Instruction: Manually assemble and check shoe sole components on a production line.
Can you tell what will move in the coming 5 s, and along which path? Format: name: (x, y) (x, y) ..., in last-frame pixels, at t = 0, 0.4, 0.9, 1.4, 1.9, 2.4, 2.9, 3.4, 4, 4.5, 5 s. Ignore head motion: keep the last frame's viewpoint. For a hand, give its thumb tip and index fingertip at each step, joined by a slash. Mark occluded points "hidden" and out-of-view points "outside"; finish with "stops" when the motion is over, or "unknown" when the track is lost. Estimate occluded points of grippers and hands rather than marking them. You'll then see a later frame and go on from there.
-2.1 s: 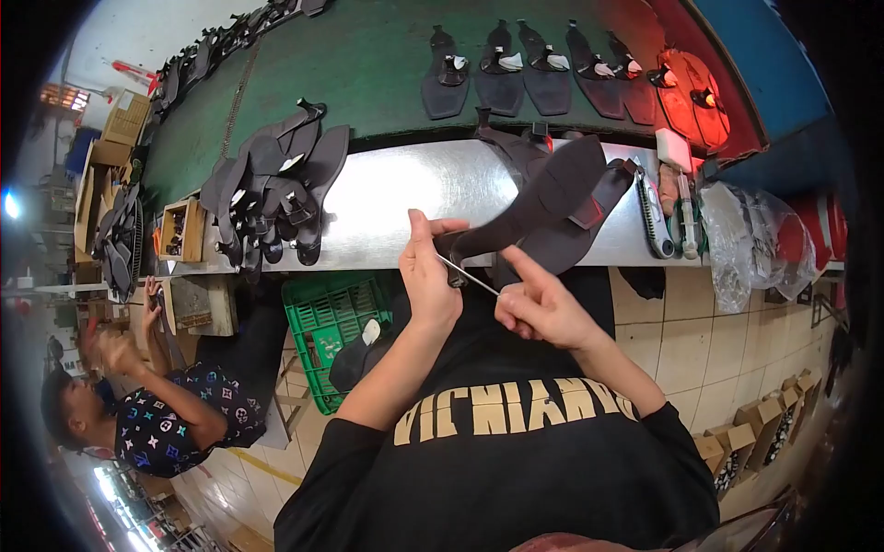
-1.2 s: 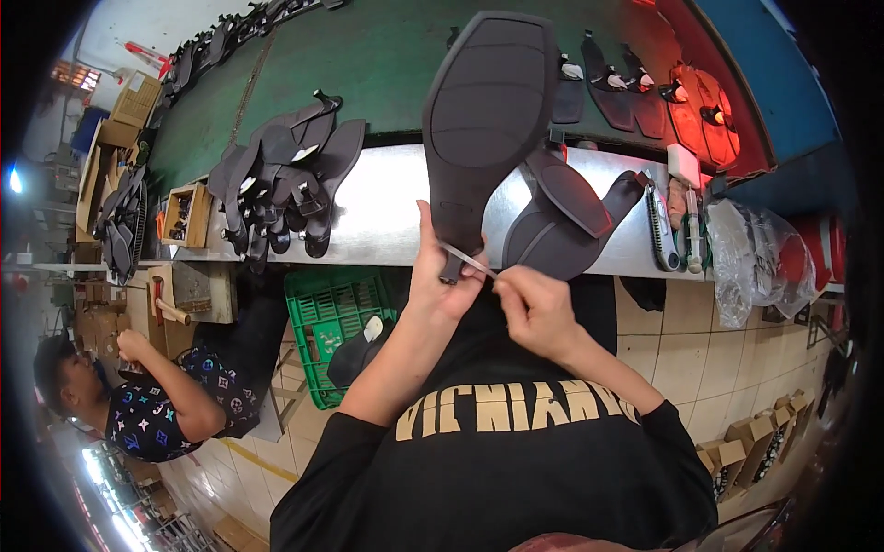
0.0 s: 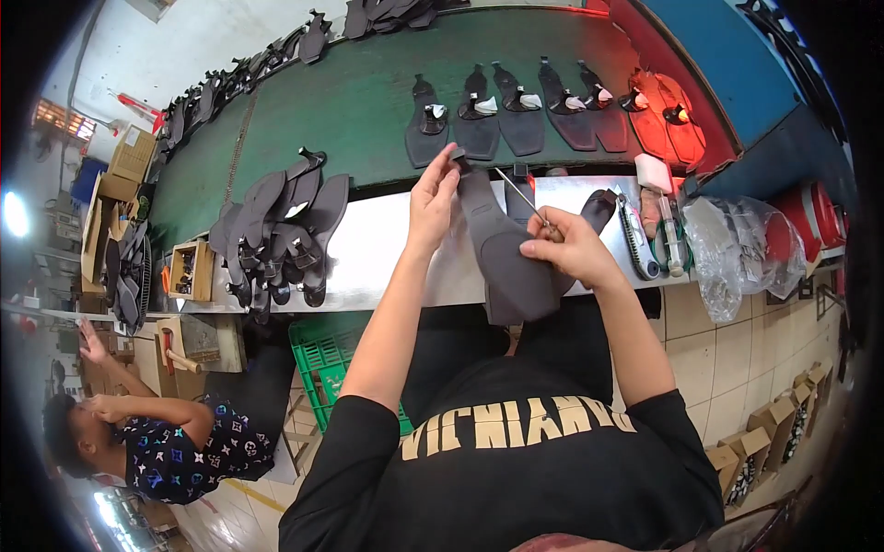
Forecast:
wooden-handled metal awl: (539, 217) (545, 281) (522, 290) (507, 329) (508, 358) (509, 357) (512, 358) (552, 286) (515, 172) (486, 197) (586, 163)
black sole with heel attached: (500, 246) (488, 297) (471, 288) (470, 350) (487, 373) (485, 381) (485, 382) (458, 357) (250, 228) (246, 226) hidden
black sole with heel attached: (519, 204) (519, 204) (519, 204) (519, 204) (519, 204) (519, 204) (519, 204) (519, 204) (491, 247) (480, 289) (585, 278)
left hand: (457, 174)/(449, 147) (452, 213)/(459, 188) (445, 215)/(454, 200) (434, 263)/(500, 287) (430, 320)/(497, 340) (436, 321)/(500, 339) (445, 321)/(501, 337) (448, 317)/(454, 293) (269, 223)/(244, 207) (473, 226)/(464, 189) (505, 207)/(497, 170)
right hand: (523, 249)/(536, 239) (517, 302)/(527, 289) (496, 317)/(512, 308) (519, 324)/(506, 276) (510, 362)/(493, 323) (507, 362)/(490, 327) (513, 361)/(490, 329) (542, 265)/(525, 251) (492, 178)/(501, 179) (460, 201)/(470, 213) (563, 159)/(554, 156)

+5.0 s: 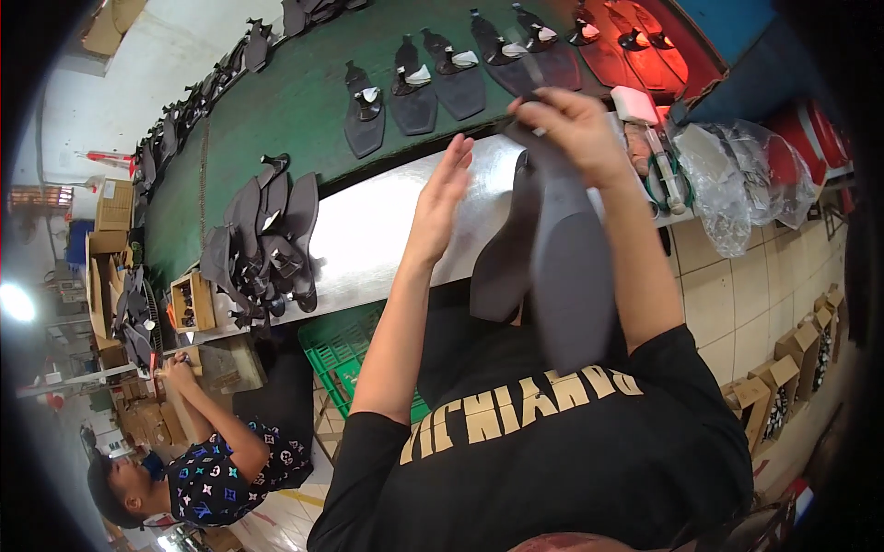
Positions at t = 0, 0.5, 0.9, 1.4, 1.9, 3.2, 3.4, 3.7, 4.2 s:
wooden-handled metal awl: (550, 108) (598, 154) (534, 247) (520, 253) (538, 173) (531, 191) (542, 195) (550, 189) (491, 267)
black sole with heel attached: (566, 241) (601, 231) (593, 205) stops
black sole with heel attached: (508, 248) (547, 260) (486, 295) (469, 298) (202, 268) hidden hidden hidden hidden
flat black square-toe sole: (363, 117) (363, 117) (363, 117) (363, 117) (363, 117) (526, 215) (520, 221) (463, 209) (463, 209)
black heel with white tag: (367, 101) (367, 101) (367, 101) (367, 101) (367, 101) (439, 271) (448, 275) (426, 267) (421, 253)
left hand: (470, 173)/(457, 135) (489, 176)/(483, 177) (470, 192)/(477, 189) (442, 194)/(455, 199) (221, 277)/(213, 286) (424, 280)/(429, 258) (430, 276)/(437, 249) (415, 286)/(407, 247) (444, 263)/(411, 222)
right hand: (522, 108)/(513, 107) (570, 151)/(572, 132) (510, 241)/(507, 246) (494, 241)/(484, 250) (537, 180)/(528, 156) (533, 257)/(548, 230) (518, 227)/(526, 225) (513, 157)/(525, 131) (500, 259)/(475, 223)

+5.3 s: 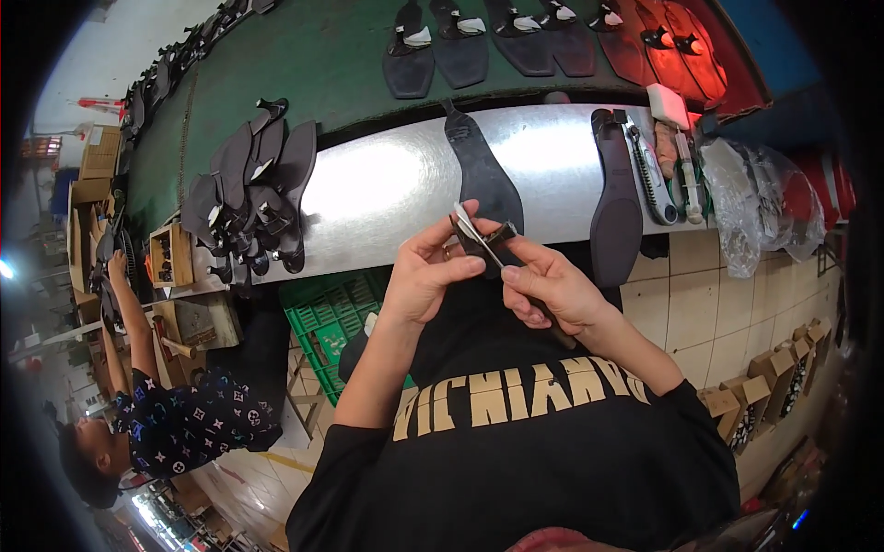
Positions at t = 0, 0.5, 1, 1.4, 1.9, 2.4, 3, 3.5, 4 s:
wooden-handled metal awl: (518, 283) (519, 282) (517, 287) (518, 271) (587, 176) (487, 160) (574, 115) stops
flat black square-toe sole: (482, 177) (482, 177) (482, 177) (482, 177) (482, 177) (510, 208) (491, 265) (489, 274) (494, 277)
black heel with white tag: (479, 240) (482, 242) (489, 255) (490, 253) (410, 235) (430, 226) (440, 260) stops
left hand: (477, 265)/(476, 210) (491, 276)/(463, 204) (489, 282)/(474, 225) (490, 279)/(480, 222) (387, 233)/(394, 212) (412, 235)/(410, 213) (423, 265)/(419, 229) (432, 273)/(425, 237) (433, 278)/(428, 240)
right hand: (506, 273)/(484, 233) (511, 270)/(486, 228) (511, 278)/(487, 240) (516, 254)/(490, 242) (572, 155)/(574, 130) (479, 171)/(498, 161) (502, 304)/(518, 266) (504, 300)/(490, 247) (505, 301)/(492, 252)

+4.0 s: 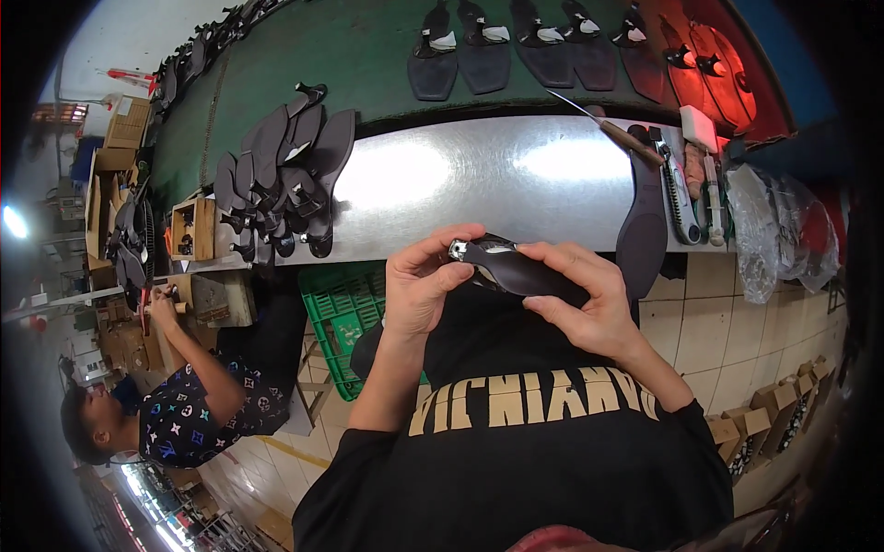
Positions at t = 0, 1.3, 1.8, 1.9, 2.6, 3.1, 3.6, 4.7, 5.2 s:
wooden-handled metal awl: (609, 128) (609, 128) (609, 128) (609, 128) (609, 128) (609, 128) (609, 128) (512, 259) (519, 270)
flat black square-toe sole: (532, 273) (552, 276) (542, 279) (542, 280) (539, 276) (535, 278) (551, 261) (507, 175) (528, 202)
black heel with white tag: (472, 257) (504, 268) (497, 264) (499, 264) (489, 278) (481, 281) (438, 283) (464, 260) (451, 261)
left hand: (466, 272)/(465, 234) (484, 275)/(503, 236) (486, 268)/(497, 232) (487, 268)/(500, 234) (479, 264)/(495, 236) (499, 270)/(503, 266) (458, 275)/(458, 264) (451, 220)/(472, 226) (392, 228)/(452, 236)
right hand: (535, 301)/(528, 251) (535, 289)/(529, 268) (523, 303)/(522, 280) (522, 303)/(522, 277) (534, 285)/(536, 256) (526, 289)/(530, 269) (524, 247)/(524, 232) (516, 272)/(503, 232) (521, 269)/(501, 246)

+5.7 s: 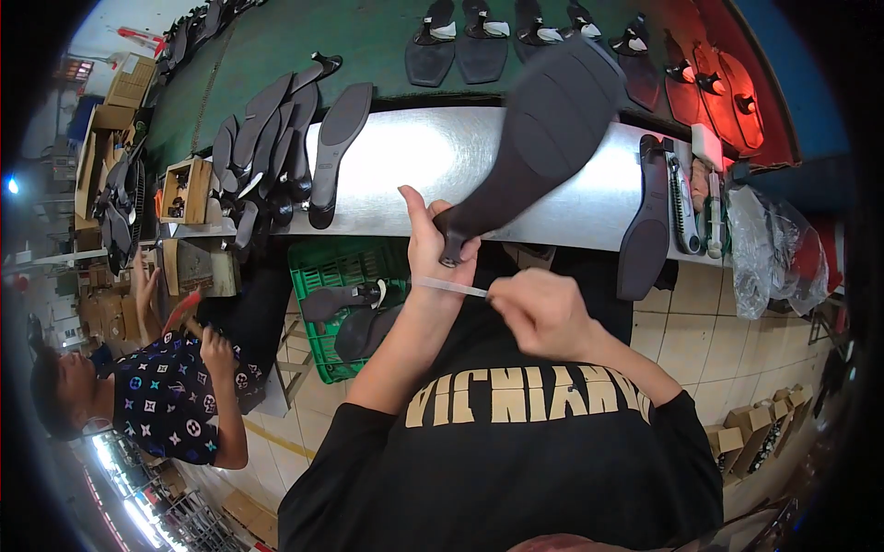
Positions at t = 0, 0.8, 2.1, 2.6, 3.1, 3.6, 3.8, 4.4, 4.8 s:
wooden-handled metal awl: (490, 295) (558, 216) (640, 177) (648, 180) stops
flat black square-toe sole: (532, 152) (151, 263) hidden hidden hidden hidden hidden hidden hidden
black heel with white tag: (453, 241) (160, 226) hidden hidden hidden hidden hidden hidden hidden
flat black square-toe sole: (431, 46) (431, 46) (604, 198) (545, 238) (527, 249) (526, 257) (526, 258) (523, 267) (513, 277)
black heel with white tag: (437, 30) (437, 30) (516, 213) (503, 235) (494, 229) (491, 236) (491, 237) (499, 243) (504, 256)
left hand: (399, 191)/(453, 213) (172, 202)/(174, 214) (506, 217)/(517, 187) (484, 224)/(487, 201) (484, 234)/(492, 194) (489, 245)/(494, 204) (489, 245)/(494, 204) (494, 259)/(500, 215) (479, 275)/(500, 237)
right hand: (503, 300)/(501, 293) (560, 220)/(558, 226) (630, 207)/(631, 174) (564, 277)/(577, 207) (563, 275)/(559, 230) (558, 286)/(556, 237) (558, 286)/(555, 237) (556, 285)/(551, 240) (551, 289)/(547, 245)

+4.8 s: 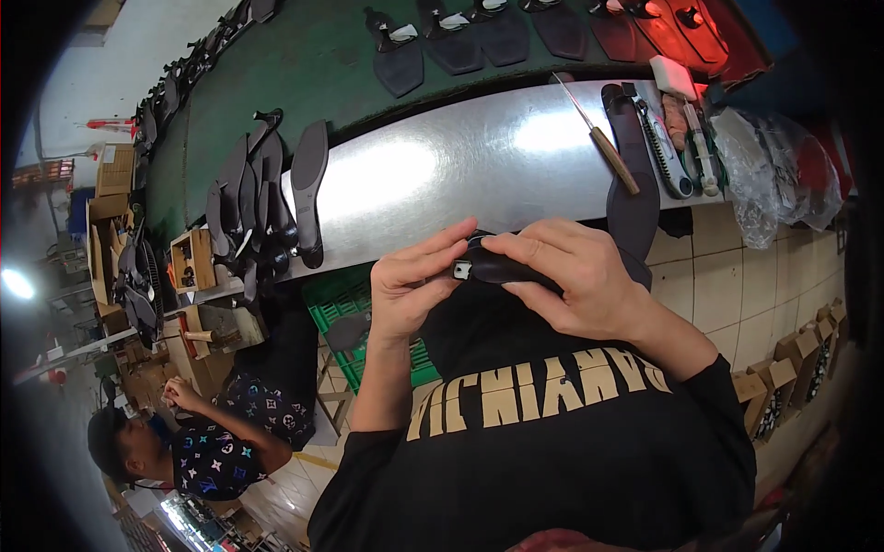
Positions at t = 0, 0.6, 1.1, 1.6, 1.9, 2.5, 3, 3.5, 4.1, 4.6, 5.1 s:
wooden-handled metal awl: (598, 138) (598, 138) (598, 138) (598, 138) (598, 138) (598, 138) (582, 133) (491, 261) (486, 270) (468, 292) (451, 298)
flat black square-toe sole: (514, 266) (518, 257) (520, 265) (519, 258) (517, 261) (512, 273) (455, 176) (495, 152) (526, 199) (533, 196) (364, 165)
black heel with white tag: (470, 259) (473, 249) (473, 248) (468, 251) (468, 269) (465, 285) (413, 257) (447, 255) (431, 263) (413, 263) (431, 253)
left hand: (453, 283)/(459, 243) (460, 265)/(469, 216) (468, 259)/(472, 214) (457, 252)/(466, 205) (467, 256)/(484, 235) (480, 272)/(483, 266) (401, 243)/(408, 224) (436, 209)/(454, 212) (372, 236)/(437, 238) (341, 237)/(416, 240) (390, 208)/(411, 230)
right hand: (521, 282)/(499, 241) (513, 271)/(502, 255) (512, 292)/(507, 266) (509, 282)/(507, 267) (516, 269)/(517, 236) (506, 281)/(512, 275) (590, 147)/(587, 127) (500, 264)/(479, 221) (495, 269)/(469, 247) (488, 295)/(477, 288) (471, 303)/(472, 300)

